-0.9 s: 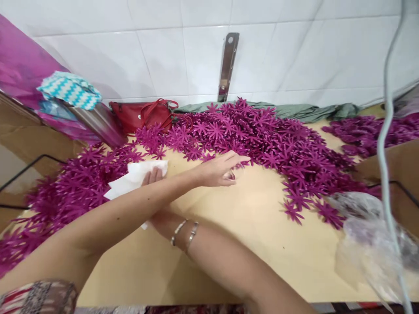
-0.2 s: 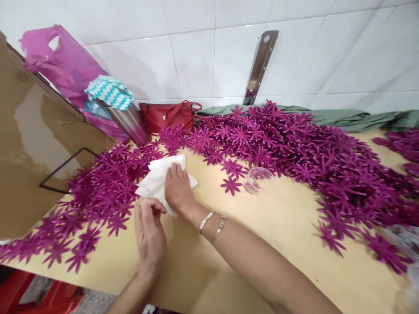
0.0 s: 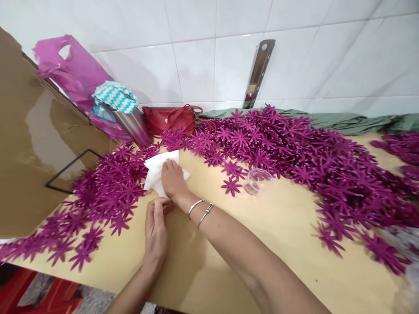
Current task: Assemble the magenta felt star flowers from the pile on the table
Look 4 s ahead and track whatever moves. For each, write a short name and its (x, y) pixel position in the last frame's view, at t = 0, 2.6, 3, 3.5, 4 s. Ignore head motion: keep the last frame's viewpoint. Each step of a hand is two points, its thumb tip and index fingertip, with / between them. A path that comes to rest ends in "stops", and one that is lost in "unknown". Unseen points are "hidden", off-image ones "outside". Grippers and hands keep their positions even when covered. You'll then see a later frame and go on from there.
stack of white paper sheets: (162, 172) (150, 184) (153, 181) stops
left hand: (159, 203)/(168, 204) (167, 179)/(172, 172) (182, 170)/(181, 167) (241, 194)/(235, 177) (233, 188)/(231, 179)
right hand: (168, 170)/(165, 163) (175, 182)/(167, 164) (253, 169)/(252, 154) (265, 199)/(255, 166) (260, 194)/(248, 167)

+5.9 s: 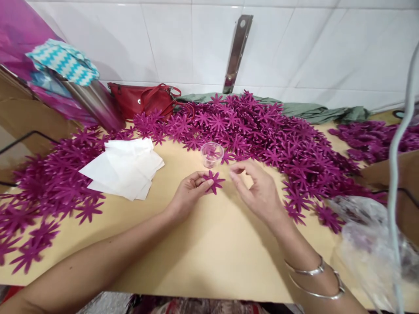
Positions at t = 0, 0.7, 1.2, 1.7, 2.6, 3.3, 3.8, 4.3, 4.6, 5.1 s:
magenta felt star flower: (213, 181) (217, 187) (243, 172) (241, 180) (224, 181) (213, 180) (211, 180) (211, 182) (215, 186) (215, 185)
left hand: (217, 180)/(214, 177) (209, 179)/(204, 172) (211, 178)/(214, 171) (211, 179)/(215, 173) (224, 193)/(219, 182) (216, 182)/(210, 174) (216, 181)/(214, 176) (215, 181)/(210, 178) (217, 183)/(208, 178) (217, 183)/(218, 184)
right hand: (232, 172)/(229, 170) (212, 188)/(208, 176) (236, 169)/(233, 163) (238, 167)/(236, 163) (222, 182)/(215, 171) (221, 179)/(218, 173) (216, 187)/(221, 177) (217, 184)/(217, 180) stops

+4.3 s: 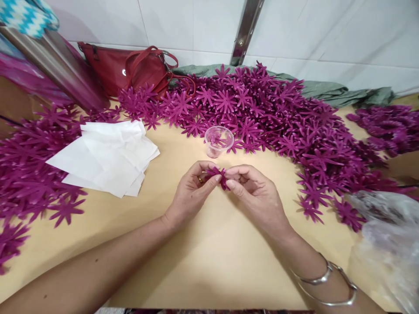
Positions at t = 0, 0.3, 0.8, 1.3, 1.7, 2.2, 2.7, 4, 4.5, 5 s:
magenta felt star flower: hidden hidden hidden hidden hidden hidden (232, 178) (233, 174) (248, 166) (246, 170)
left hand: (225, 175)/(217, 171) (228, 178)/(214, 170) (227, 177)/(227, 178) (227, 180)/(226, 178) (227, 178)/(225, 178) (228, 180)/(226, 180) (223, 175)/(219, 178) (225, 175)/(222, 181) (217, 169)/(210, 177) (215, 169)/(208, 168)
right hand: (227, 178)/(226, 174) (228, 177)/(226, 175) (228, 177)/(226, 176) (227, 179)/(224, 177) (227, 178)/(223, 176) (227, 179)/(224, 180) (234, 173)/(239, 177) (237, 171)/(245, 176) (269, 151)/(259, 158) (243, 165)/(247, 160)

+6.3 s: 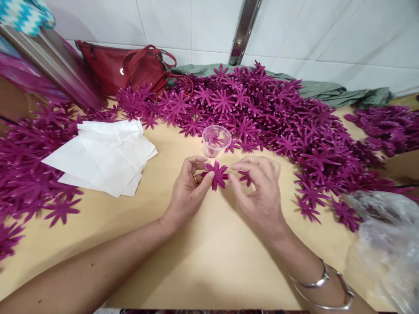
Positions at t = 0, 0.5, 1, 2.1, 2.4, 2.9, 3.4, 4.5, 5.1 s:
magenta felt star flower: (217, 175) (220, 176) (221, 179) (217, 172) (219, 169) (218, 172) (214, 167) (224, 178) (220, 177)
magenta felt star flower: hidden hidden hidden (229, 170) (231, 175) (241, 185) (237, 173) (231, 201) (231, 201)
left hand: (215, 171)/(206, 162) (221, 180)/(213, 164) (222, 182)/(216, 167) (218, 174)/(222, 171) (224, 180)/(227, 173) (216, 172)/(215, 177) (214, 177)/(212, 163) (224, 180)/(217, 168) (225, 179)/(222, 177)
right hand: (234, 174)/(230, 168) (226, 178)/(224, 176) (227, 180)/(225, 185) (234, 166)/(233, 163) (228, 173)/(231, 172) (232, 168)/(235, 177) (237, 165)/(239, 166) (230, 175)/(229, 181) (225, 177)/(224, 182)

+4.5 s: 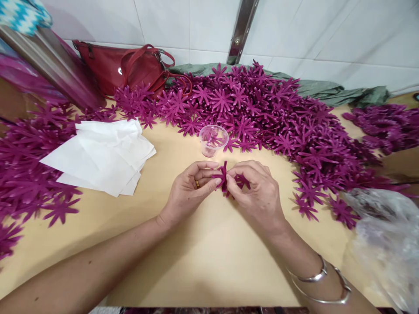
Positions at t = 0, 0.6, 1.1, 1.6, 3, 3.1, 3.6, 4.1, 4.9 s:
magenta felt star flower: (223, 177) (219, 176) (217, 175) (216, 180) (218, 175) (218, 174) (215, 172) (217, 174) (217, 176)
magenta felt star flower: hidden hidden hidden (225, 177) (227, 186) stops
left hand: (223, 179)/(216, 167) (224, 178)/(220, 176) (221, 176)/(219, 174) (218, 178)/(215, 177) (223, 177)/(221, 176) (223, 178)/(220, 176) stops
right hand: (229, 174)/(228, 180) (224, 176)/(223, 181) (223, 178)/(220, 182) (226, 175)/(227, 182) (226, 175)/(222, 178) (225, 176)/(221, 182) (223, 175)/(220, 175) (223, 178)/(217, 174) (220, 179)/(218, 177)

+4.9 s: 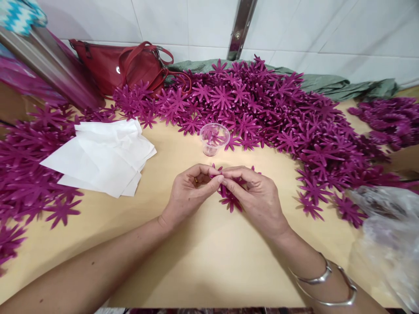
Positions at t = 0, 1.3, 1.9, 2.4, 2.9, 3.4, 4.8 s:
magenta felt star flower: (218, 175) (216, 172) (213, 172) (213, 170) (214, 172) (214, 167) (221, 173)
magenta felt star flower: hidden (242, 145) (249, 147) (253, 149) (252, 148) (262, 203) (262, 203)
left hand: (226, 177)/(219, 177) (210, 164)/(209, 164) (206, 163)/(204, 164) (210, 165)/(205, 165) (208, 165)/(206, 165) (208, 162)/(205, 164) (223, 179)/(219, 167)
right hand: (221, 178)/(220, 177) (260, 150)/(254, 155) (241, 152)/(243, 148) (243, 145)/(247, 146) (246, 146)/(249, 160) (244, 168)/(251, 186) (231, 176)/(225, 175)

